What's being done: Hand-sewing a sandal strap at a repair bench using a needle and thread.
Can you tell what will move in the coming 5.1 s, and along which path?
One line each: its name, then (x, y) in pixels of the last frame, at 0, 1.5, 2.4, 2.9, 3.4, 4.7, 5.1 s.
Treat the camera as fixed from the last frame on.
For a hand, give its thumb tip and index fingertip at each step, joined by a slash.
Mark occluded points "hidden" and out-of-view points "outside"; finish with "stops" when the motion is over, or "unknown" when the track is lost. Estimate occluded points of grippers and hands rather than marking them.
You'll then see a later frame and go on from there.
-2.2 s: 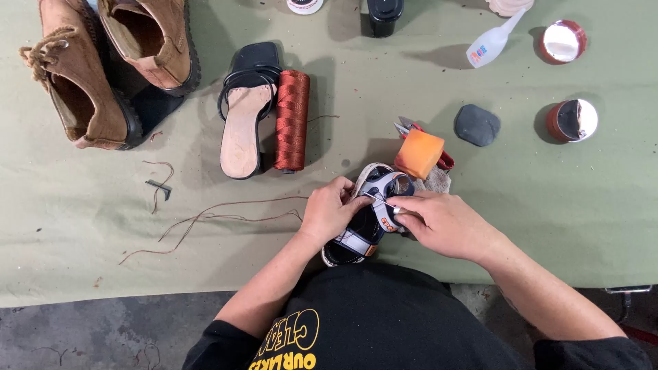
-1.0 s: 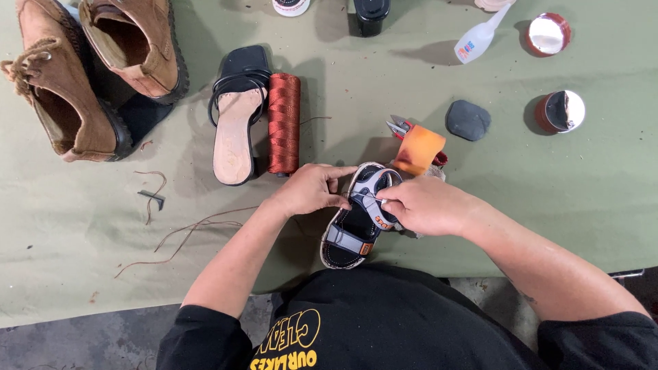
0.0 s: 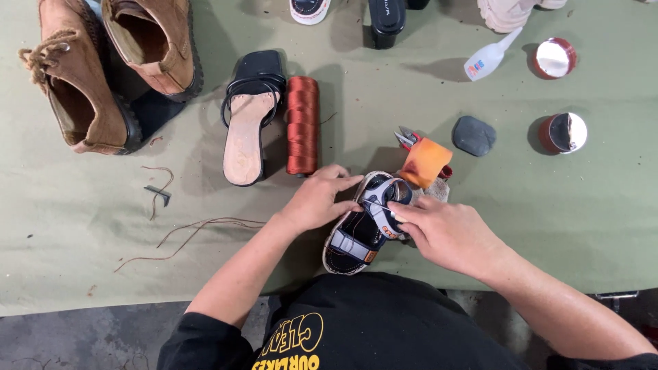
wooden-handled stitching awl: (398, 216) (382, 216) (382, 215) (398, 214) (403, 214) (401, 214) (395, 216)
left hand: (357, 208)/(363, 180) (363, 213)/(371, 177) (363, 215)/(369, 178) (350, 208)/(352, 194) (352, 198)/(354, 198) (349, 198)/(353, 197) (349, 191)/(350, 193)
right hand: (408, 225)/(386, 206) (390, 223)/(376, 211) (389, 222)/(375, 208) (406, 221)/(391, 206) (408, 219)/(389, 205) (412, 221)/(399, 212) (405, 223)/(392, 212)

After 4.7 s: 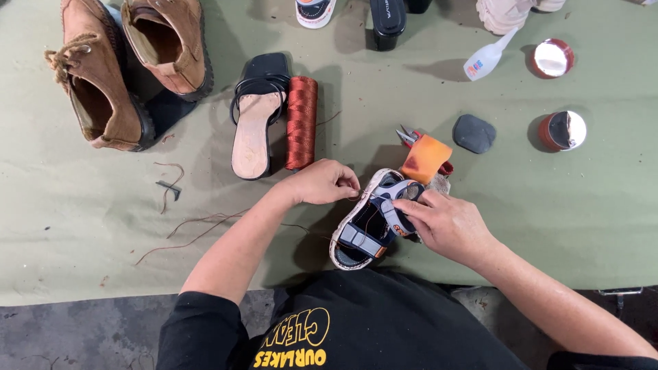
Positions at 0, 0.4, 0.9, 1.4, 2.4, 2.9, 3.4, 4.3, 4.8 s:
wooden-handled stitching awl: (403, 209) (397, 211) (402, 209) (405, 209) (415, 220) (425, 228) (422, 222) (434, 210) (434, 204)
long brown thread strand: (216, 219) (217, 220) (221, 218) (226, 216) (237, 209) (238, 210) (247, 215) (239, 217) (232, 218)
left hand: (353, 193)/(356, 193) (352, 186)/(353, 188) (344, 183)/(340, 187) (381, 221)/(388, 172) (372, 220)/(377, 184) (369, 220)/(379, 183) (374, 202)/(374, 196) (374, 195)/(381, 192) (362, 191)/(367, 194)
right hand: (413, 216)/(400, 207) (407, 217)/(394, 207) (405, 218)/(390, 201) (404, 217)/(391, 201) (421, 235)/(410, 218) (434, 245)/(424, 223) (427, 236)/(418, 215) (437, 220)/(429, 198) (439, 213)/(430, 195)

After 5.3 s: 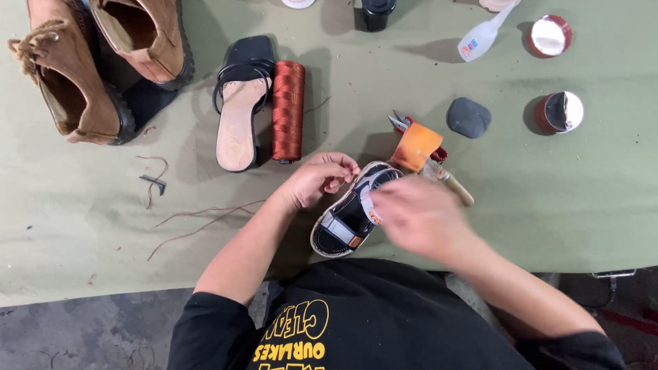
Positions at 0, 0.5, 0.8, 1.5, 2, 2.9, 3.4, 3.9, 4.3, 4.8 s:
long brown thread strand: (224, 214) (222, 216) (223, 216) (218, 217) (222, 222) (208, 226) (223, 216) (226, 214) (225, 216) (232, 214)
left hand: (348, 172)/(356, 170) (346, 169)/(359, 168) (344, 170)/(355, 169) (344, 177)/(355, 175) (357, 199)/(361, 193) (346, 155)/(346, 156) (338, 185)/(343, 171) (342, 191)/(346, 185) (344, 189)/(346, 188) (328, 172)/(333, 179)
right hand: (379, 211)/(372, 199) (346, 204)/(349, 203) (355, 200)/(348, 190) (350, 182)/(349, 184) (367, 172)/(364, 175) (385, 178)/(386, 194) (610, 202)/(624, 197) (346, 174)/(364, 169) (354, 173)/(359, 175) (357, 183)/(357, 180)

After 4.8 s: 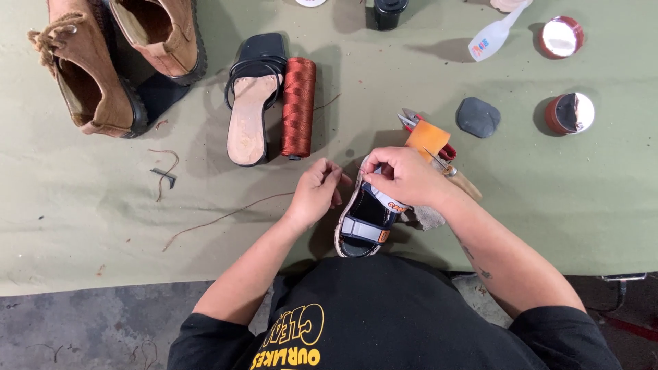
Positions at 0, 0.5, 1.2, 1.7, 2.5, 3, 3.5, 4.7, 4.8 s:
black and grey strap sandal: (368, 210) (370, 207) (368, 207) (367, 205) (368, 207) (367, 208) (366, 210) (381, 194) (381, 194)
wooden-handled stitching awl: (459, 178) (459, 178) (459, 178) (459, 178) (459, 178) (459, 178) (459, 178) (457, 179) (423, 184)
long brown thread strand: (242, 209) (234, 205) (259, 190) (242, 200) (262, 188) (264, 185) (266, 184) (269, 180) (269, 180)
left hand: (337, 169)/(343, 176) (278, 135)/(284, 138) (357, 169)/(360, 172) (281, 147)/(288, 149) (360, 165)/(360, 170) (346, 161)/(350, 166) (342, 163)/(347, 168) (389, 236)/(388, 192) (389, 236)/(386, 194)
right hand: (367, 180)/(367, 177) (371, 170)/(371, 167) (374, 168)/(375, 167) (378, 170)/(378, 169) (372, 168)/(371, 169) (370, 170)/(369, 173) (370, 175)/(370, 178) (449, 189)/(448, 157) (421, 199)/(409, 165)

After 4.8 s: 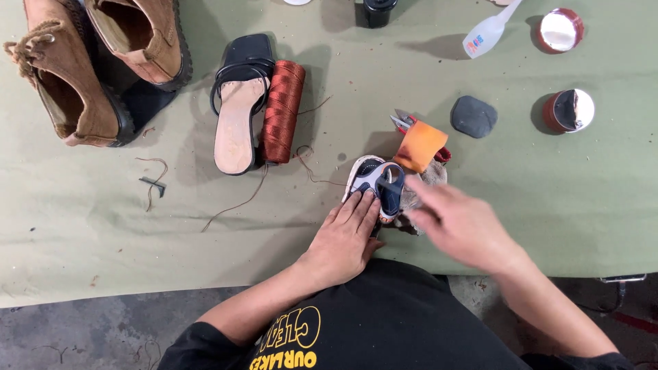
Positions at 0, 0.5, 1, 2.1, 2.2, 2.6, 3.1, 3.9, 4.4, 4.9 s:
black and grey strap sandal: (372, 200) (370, 201) (370, 202) (371, 203) (370, 202) (371, 202) (370, 203) (361, 213) stops
wooden-handled stitching awl: (413, 192) (399, 194) stops
left hand: (381, 243)/(377, 201) (381, 247)/(374, 201) (380, 255)/(371, 204) (381, 257)/(372, 204) (381, 257)/(372, 204) (382, 257)/(372, 203) (380, 256)/(372, 205) (354, 208)/(360, 166) (355, 207)/(358, 165) (361, 201)/(360, 167)
right hand: (412, 208)/(399, 173) (399, 201)/(389, 187) (402, 198)/(394, 185) (399, 198)/(389, 190) (399, 198)/(391, 191) (400, 200)/(390, 192) (399, 199)/(388, 192) (400, 201)/(401, 203) (401, 202)/(393, 200) (404, 201)/(398, 197)

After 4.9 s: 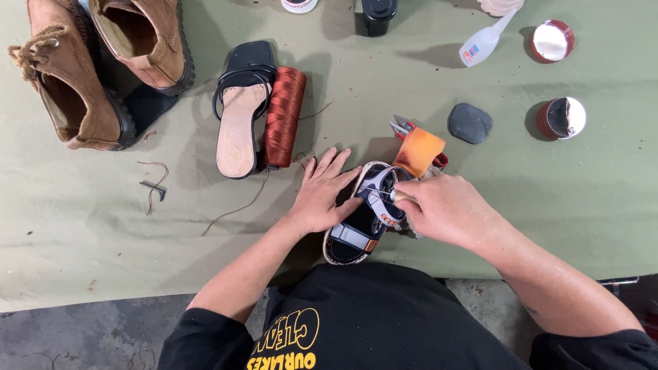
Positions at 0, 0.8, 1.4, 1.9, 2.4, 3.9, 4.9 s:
left hand: (362, 203)/(361, 170) (367, 201)/(361, 170) (366, 200)/(360, 170) (365, 200)/(360, 172) (353, 206)/(361, 170) (357, 209)/(366, 171) (350, 201)/(352, 187)
right hand: (405, 203)/(398, 199) (401, 205)/(400, 204) (401, 207)/(402, 207) (400, 206)/(405, 215) (400, 205)/(400, 202) (394, 205)/(389, 191) (398, 201)/(394, 189)

